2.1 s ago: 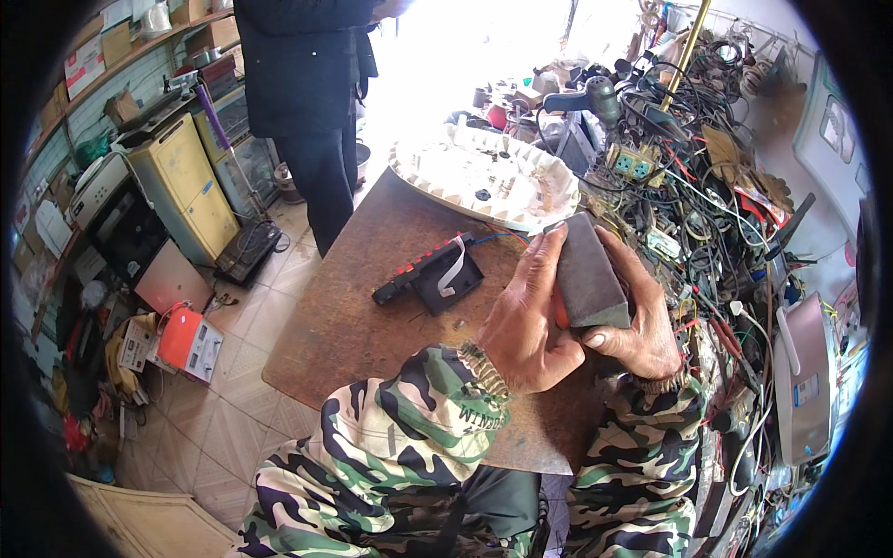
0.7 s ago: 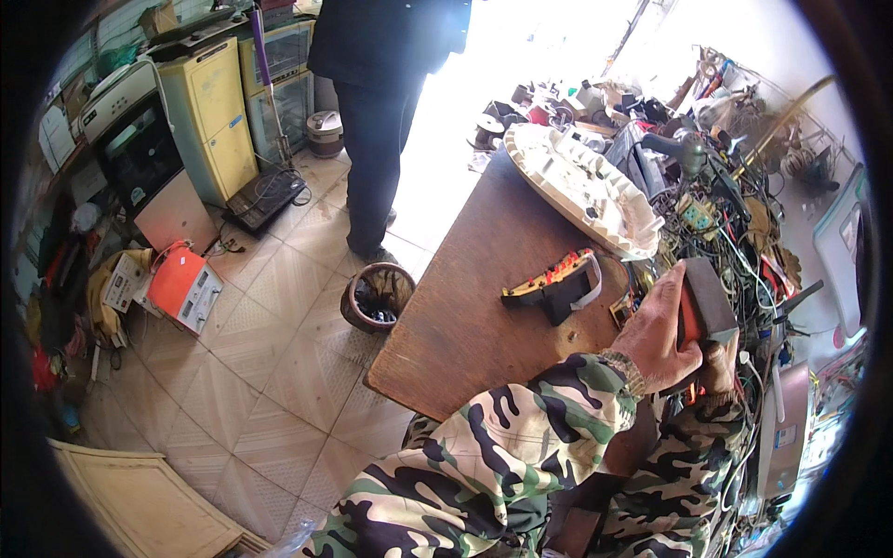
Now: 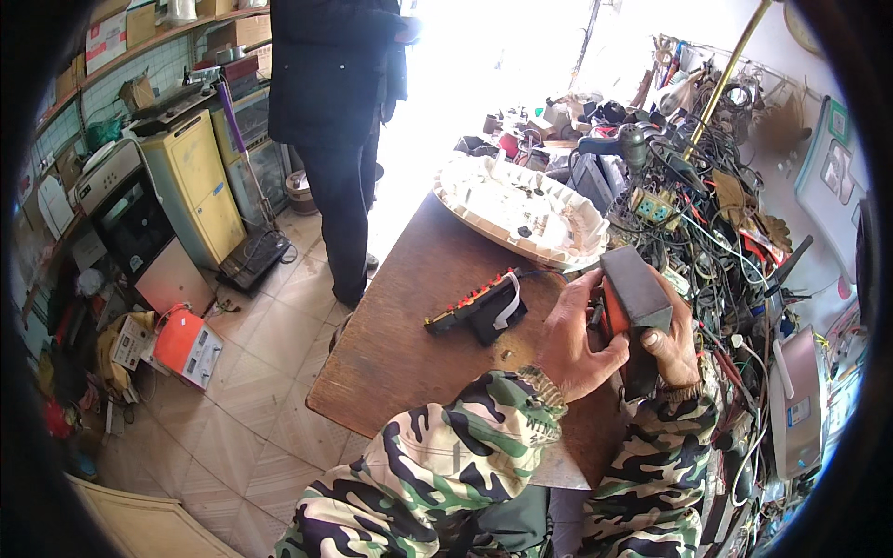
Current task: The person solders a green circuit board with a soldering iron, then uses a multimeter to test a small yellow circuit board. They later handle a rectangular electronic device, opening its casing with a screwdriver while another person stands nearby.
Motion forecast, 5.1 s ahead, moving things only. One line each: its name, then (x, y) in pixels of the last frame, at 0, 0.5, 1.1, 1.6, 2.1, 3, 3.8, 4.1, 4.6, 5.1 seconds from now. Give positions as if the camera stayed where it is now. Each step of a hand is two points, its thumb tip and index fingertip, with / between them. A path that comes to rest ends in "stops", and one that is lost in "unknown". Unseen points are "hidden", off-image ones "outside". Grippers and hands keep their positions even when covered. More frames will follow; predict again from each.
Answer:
orange multimeter in a dark box casing: (631, 300) (641, 308) (627, 307) (623, 309) (639, 320) (640, 315) (633, 308) (621, 299) stops
long black-handled screwdriver: hidden hidden hidden hidden hidden hidden (655, 408) (650, 403) (707, 409) (698, 415)
left hand: (624, 335)/(602, 268) (625, 346)/(609, 273) (608, 343)/(581, 259) (608, 344)/(581, 256) (634, 351)/(594, 256) (623, 295)/(602, 255) (615, 295)/(598, 256) (603, 284)/(585, 249) (609, 285)/(588, 250) (615, 290)/(597, 253)
right hand: (651, 338)/(640, 263) (656, 352)/(647, 267) (641, 354)/(637, 269) (637, 356)/(633, 269) (661, 357)/(640, 271) (666, 340)/(659, 282) (697, 431)/(705, 426) (631, 420)/(655, 403) (705, 400)/(711, 395) (709, 395)/(718, 390)

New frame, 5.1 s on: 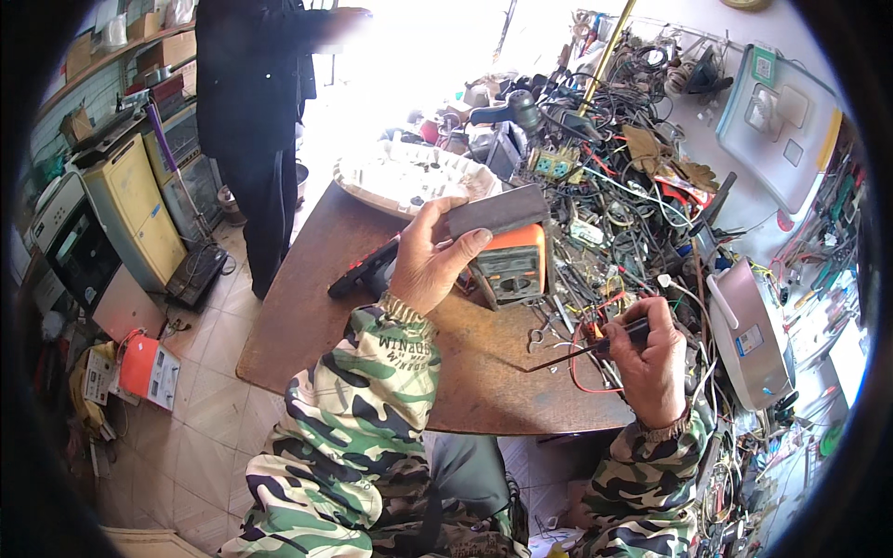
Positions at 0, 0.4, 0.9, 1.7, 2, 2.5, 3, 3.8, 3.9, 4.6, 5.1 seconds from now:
orange multimeter in a dark box casing: (502, 244) (502, 243) (510, 251) (557, 292) (553, 304) (541, 316) (544, 321) (541, 322) (543, 324) (472, 336) (540, 331)
long black-handled screwdriver: (603, 343) (649, 317) (650, 275) (679, 340) (649, 362) (561, 428) (528, 435) (490, 441) (488, 437) (555, 443) (596, 444)
left hand: (486, 232)/(472, 203) (485, 233)/(470, 204) (497, 251)/(484, 215) (545, 316)/(549, 232) (525, 331)/(524, 252) (502, 356)/(500, 280) (487, 359)/(508, 286) (480, 356)/(508, 293) (480, 357)/(507, 295) (474, 361)/(497, 302) (489, 373)/(500, 294)
right hand: (617, 324)/(628, 319) (686, 354)/(709, 337) (684, 286)/(710, 276) (675, 336)/(704, 335) (634, 369)/(668, 361) (522, 461)/(562, 459) (488, 465)/(508, 468) (452, 479)/(456, 474) (445, 473)/(449, 468) (516, 344)/(539, 348) (586, 461)/(621, 458)

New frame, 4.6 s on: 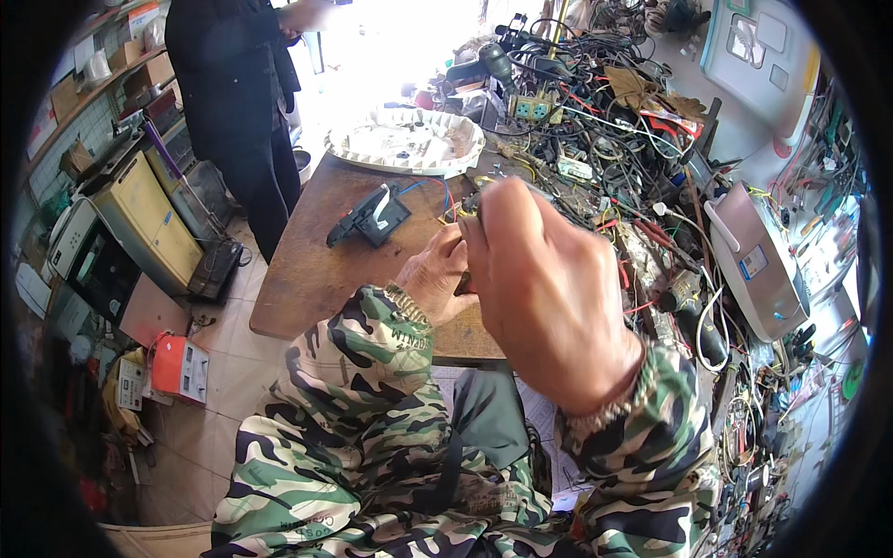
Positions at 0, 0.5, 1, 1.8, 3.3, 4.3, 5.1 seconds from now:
orange multimeter in a dark box casing: (465, 272) (528, 260) (529, 257) (518, 257) (522, 264) (526, 275) (455, 224)
long black-handled screwdriver: (532, 350) (576, 352) (523, 356) (568, 287) (397, 376) (494, 419) (552, 311)
left hand: (472, 298)/(482, 235) (486, 306)/(484, 226) (484, 262)/(480, 222) (482, 279)/(473, 215) (488, 294)/(472, 229) (532, 297)/(532, 256) (444, 218)/(456, 215)
right hand: (470, 243)/(490, 242) (578, 379)/(612, 372) (511, 376)/(525, 349) (544, 283)/(535, 279) (424, 329)/(440, 316) (478, 385)/(482, 356) (550, 313)/(559, 302)

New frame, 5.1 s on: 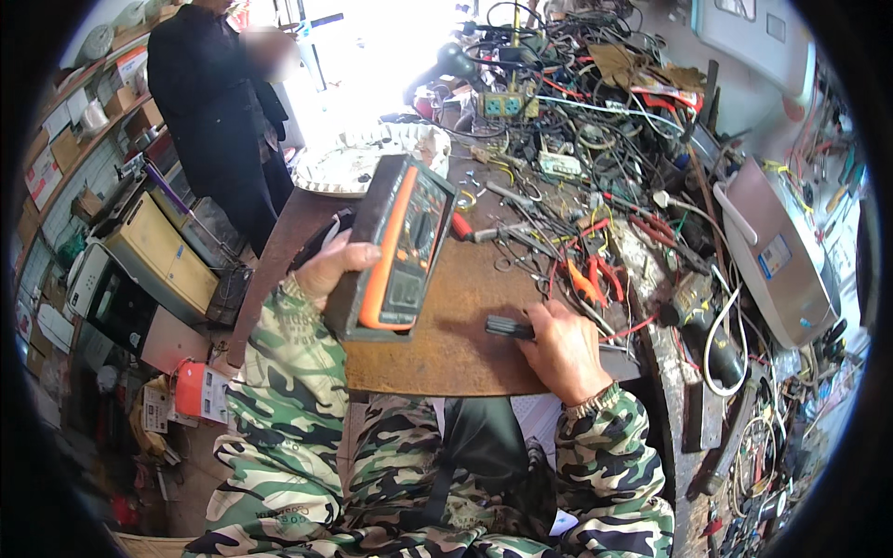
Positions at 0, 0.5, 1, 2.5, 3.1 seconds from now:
long black-handled screwdriver: (527, 332) (516, 202) (552, 181) (486, 403) (488, 405)
right hand: (526, 334)/(535, 322) (516, 211)/(524, 207) (532, 161)/(539, 160) (528, 428)/(509, 389) (508, 439)/(506, 400)

